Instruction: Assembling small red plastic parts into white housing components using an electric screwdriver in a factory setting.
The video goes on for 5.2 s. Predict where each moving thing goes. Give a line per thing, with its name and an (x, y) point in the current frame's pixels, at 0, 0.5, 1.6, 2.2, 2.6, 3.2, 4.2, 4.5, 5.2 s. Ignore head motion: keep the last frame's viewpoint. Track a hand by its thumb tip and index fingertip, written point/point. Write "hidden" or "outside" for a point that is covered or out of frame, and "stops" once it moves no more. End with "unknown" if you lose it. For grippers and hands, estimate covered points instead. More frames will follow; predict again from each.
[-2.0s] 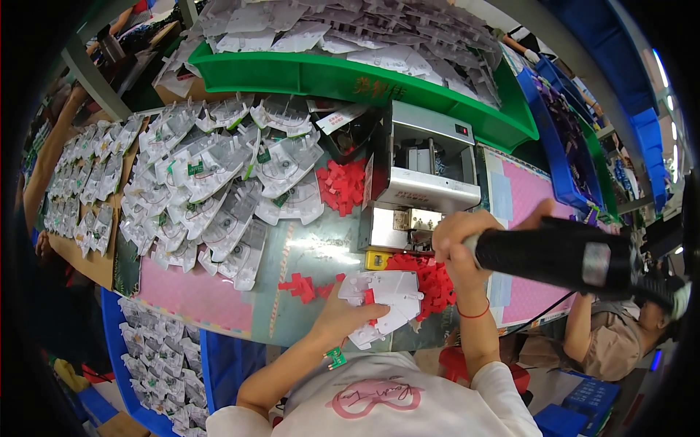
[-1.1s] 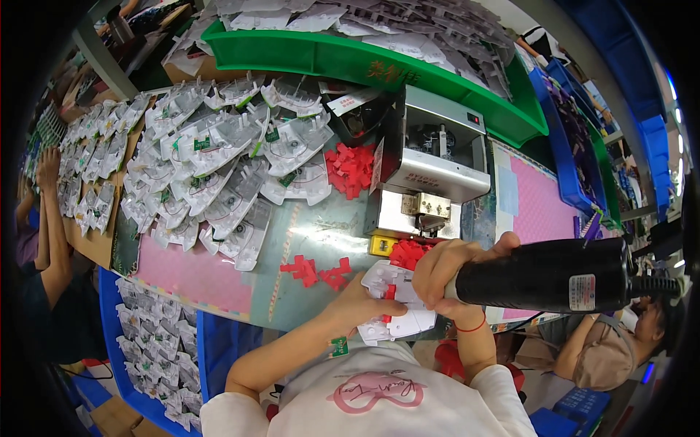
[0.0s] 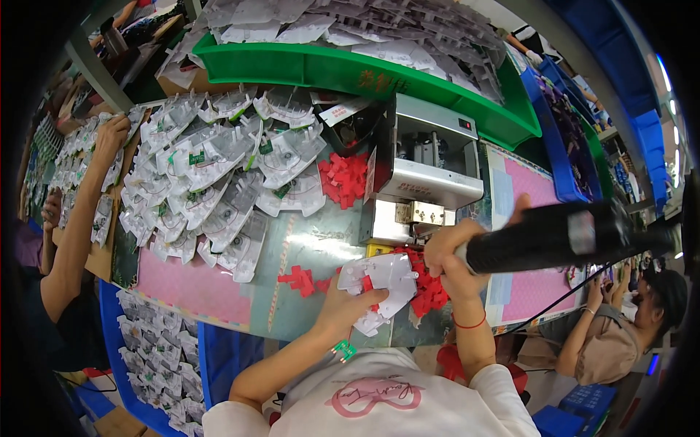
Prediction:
black electric screwdriver: (536, 238) (527, 210) (508, 317) (529, 253) (525, 252) (531, 287) (519, 264) (536, 268) (531, 264)
white housing with cover and red parts: (378, 290) (377, 289) (376, 286) (403, 310) (431, 314) (513, 222) (519, 209) stops
white housing with green circuit board: (215, 154) (215, 154) (215, 154) (215, 154) (215, 154) (215, 154) (215, 154) (212, 156) (315, 233)
left hand: (385, 295)/(383, 274) (386, 292)/(380, 271) (387, 292)/(382, 273) (402, 322)/(403, 283) (420, 325)/(423, 290) (505, 245)/(501, 222) (201, 204)/(197, 195) (200, 202)/(200, 196) (275, 292)/(287, 284)
right hand: (442, 250)/(446, 247) (426, 232)/(439, 217) (414, 336)/(431, 310) (465, 290)/(484, 249) (454, 288)/(470, 273) (489, 296)/(507, 279) (511, 283)/(550, 274) (485, 280)/(509, 263) (400, 253)/(401, 202)

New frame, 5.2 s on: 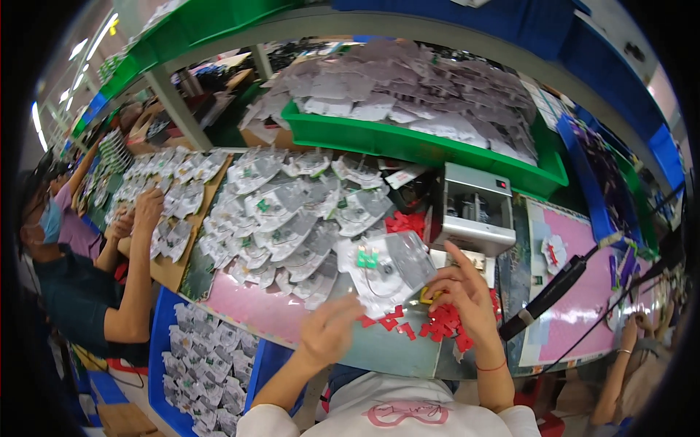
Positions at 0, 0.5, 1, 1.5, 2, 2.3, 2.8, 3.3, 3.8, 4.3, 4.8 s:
white housing with green circuit board: (383, 270) (424, 304) (428, 305) (416, 301) (419, 301) (418, 304) (367, 288) (375, 294) (385, 302) (392, 308) (396, 315)
small red plastic part: hidden hidden hidden hidden hidden hidden hidden hidden (444, 347) (446, 343) (417, 321)
left hand: (344, 314)/(357, 307) (405, 333)/(401, 307) (435, 341)/(437, 317) (432, 339)/(422, 307) (418, 337)/(421, 323) (425, 335)/(422, 323) (375, 315)/(387, 301) (380, 320)/(379, 297) (392, 328)/(390, 303) (403, 335)/(390, 314) (406, 340)/(401, 330)
right hand: (447, 289)/(449, 249) (454, 294)/(451, 261) (455, 300)/(456, 276) (412, 332)/(419, 307) (409, 376)/(414, 359) (409, 380)/(415, 362) (493, 321)/(493, 313) (455, 345)/(463, 339) (448, 367)/(448, 355) (451, 360)/(453, 353) (432, 340)/(427, 331)

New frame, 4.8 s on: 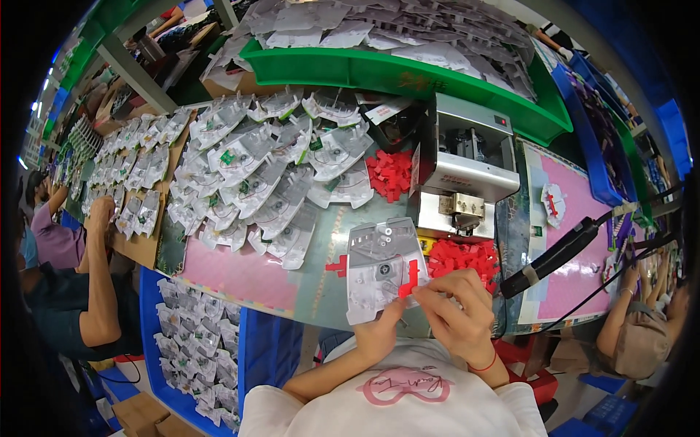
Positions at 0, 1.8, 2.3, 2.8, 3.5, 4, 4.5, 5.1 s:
white housing with green circuit board: (384, 271) (337, 309) (380, 330) (410, 332) (413, 323) (420, 301) stops
small red plastic part: (409, 280) (337, 319) (374, 340) (403, 344) (405, 331) (412, 313) stops
small red plastic part: hidden (398, 285) (401, 289) (402, 326) (407, 316) (414, 287) stops
left hand: (398, 300)/(391, 288) (321, 319)/(316, 291) (366, 335)/(380, 311) (395, 336)/(412, 312) (397, 321)/(412, 296) (402, 306)/(412, 278) stops
right hand: (427, 302)/(422, 292) (412, 277)/(410, 269) (416, 289)/(413, 284) (415, 322)/(407, 312) (415, 311)/(414, 302) (452, 83)/(442, 63) (431, 41)/(436, 38) (433, 50)/(435, 43)

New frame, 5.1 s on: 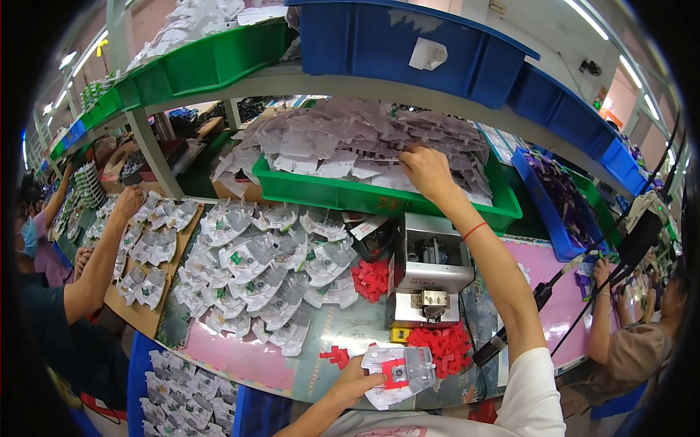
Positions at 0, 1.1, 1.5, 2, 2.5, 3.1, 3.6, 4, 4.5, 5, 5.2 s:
black electric screwdriver: (501, 336) (501, 336) (501, 336) (501, 336) (501, 336) (501, 336) (501, 336) (501, 336) (501, 336) (508, 312) (506, 310)
white housing with green circuit board: (398, 375) (393, 356) (401, 360) (414, 359) (419, 361) (422, 364) (411, 367) (407, 365) (404, 369) stops
small red plastic part: (394, 383) (395, 365) (400, 368) (419, 370) (424, 372) (423, 374) (410, 377) (404, 374) (395, 367) stops
small red plastic part: (392, 364) (392, 344) (395, 349) (410, 348) (417, 348) (418, 351) (406, 358) (400, 358) (395, 360) stops
white plastic cover plate: hidden (429, 346) (424, 350) (440, 350) (449, 353) (446, 356) (431, 359) (423, 357) (419, 364) stops
left hand: (385, 379)/(390, 361) (385, 360)/(390, 340) (394, 363)/(398, 343) (407, 363)/(415, 342) (416, 366)/(424, 347) (418, 368)/(424, 349) (406, 373)/(410, 350) (403, 370)/(407, 342) (411, 374)/(402, 354) stops
right hand: (402, 170)/(404, 164) (428, 323)/(414, 315) (429, 328)/(419, 315) (458, 348)/(454, 338) (465, 352)/(464, 344) (464, 358)/(460, 348) (437, 386)/(424, 341) (424, 382)/(415, 341) (441, 373)/(445, 337) (497, 337)/(522, 314) (481, 335)/(481, 321)

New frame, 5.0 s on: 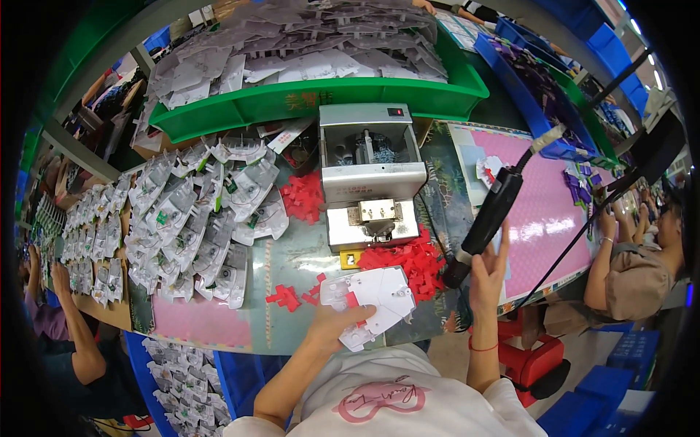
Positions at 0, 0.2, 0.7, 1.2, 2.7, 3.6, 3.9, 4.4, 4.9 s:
black electric screwdriver: (487, 224) (482, 221) (502, 190) (464, 182) (455, 304) (474, 292) (483, 299) (459, 170) (475, 202)
white housing with green circuit board: (366, 305) (364, 306) (352, 295) (349, 290) (356, 303) (358, 306) (362, 303) (365, 301) (373, 301)
small red plastic part: (354, 305) (353, 307) (344, 298) (341, 294) (352, 319) (353, 324) (358, 322) (360, 315) (367, 317)
small red plastic part: (351, 296) (349, 299) (340, 290) (337, 287) (346, 293) (349, 297) (352, 295) (354, 293) (362, 294)
white plastic cover plate: (383, 297) (380, 298) (366, 284) (362, 281) (373, 293) (377, 300) (380, 293) (381, 292) (388, 295)
left hand: (374, 312)/(366, 283) (372, 313)/(364, 283) (362, 299)/(350, 279) (358, 295)/(349, 278) (366, 308)/(362, 283) (369, 312)/(365, 282) (366, 311)/(360, 286) (370, 305)/(368, 281) (378, 307)/(376, 282)
right hand: (477, 254)/(506, 223) (455, 253)/(454, 233) (403, 231)/(407, 212) (378, 234)/(384, 214) (404, 341)/(413, 302) (418, 345)/(485, 245) (407, 335)/(495, 247) (377, 220)/(383, 209) (404, 248)/(406, 240)

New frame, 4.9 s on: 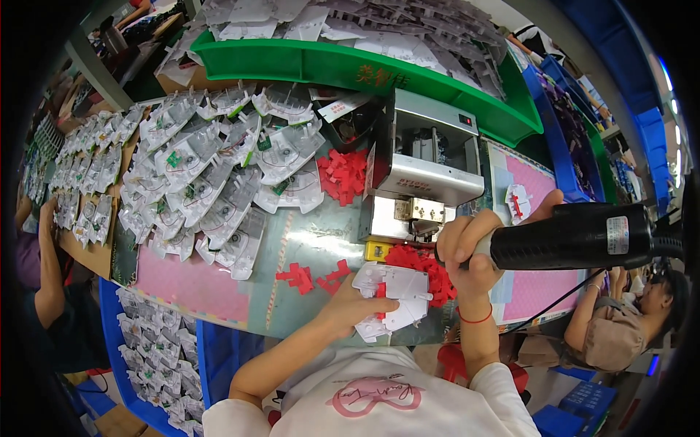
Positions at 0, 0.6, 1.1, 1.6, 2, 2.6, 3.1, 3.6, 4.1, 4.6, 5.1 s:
black electric screwdriver: (563, 238) (539, 228) (545, 288) (560, 274) (530, 208) (530, 301) (529, 329) (563, 272) (547, 286) (521, 276) (530, 298)
white housing with green circuit board: (390, 299) (392, 300) (397, 309) (397, 294) (380, 286) (383, 285) (384, 288) (397, 295) (446, 317) (445, 320) (477, 271)
small red plastic part: (381, 290) (385, 290) (394, 297) (389, 286) (371, 279) (374, 277) (375, 278) (383, 294) (417, 285) (448, 274) (475, 264)
white plastic cover plate: (407, 296) (410, 297) (415, 311) (412, 288) (396, 279) (400, 276) (403, 278) (416, 289) (459, 312) (456, 316) (486, 265)
left hand: (396, 306)/(395, 280) (400, 306)/(400, 281) (407, 322)/(411, 289) (401, 300)/(391, 274) (389, 291)/(385, 267) (393, 288)/(391, 266) (394, 293)/(389, 267) (404, 312)/(403, 267) (444, 326)/(463, 299) (433, 338)/(460, 303) (482, 288)/(480, 252)
right hand: (478, 259)/(465, 251) (447, 270)/(443, 258) (446, 334)/(449, 312) (460, 285)/(456, 263) (428, 236)/(436, 233) (436, 345)/(467, 304) (434, 358)/(442, 337) (521, 309)/(533, 257) (505, 315)/(514, 282) (474, 304)/(479, 297) (502, 314)/(514, 293)

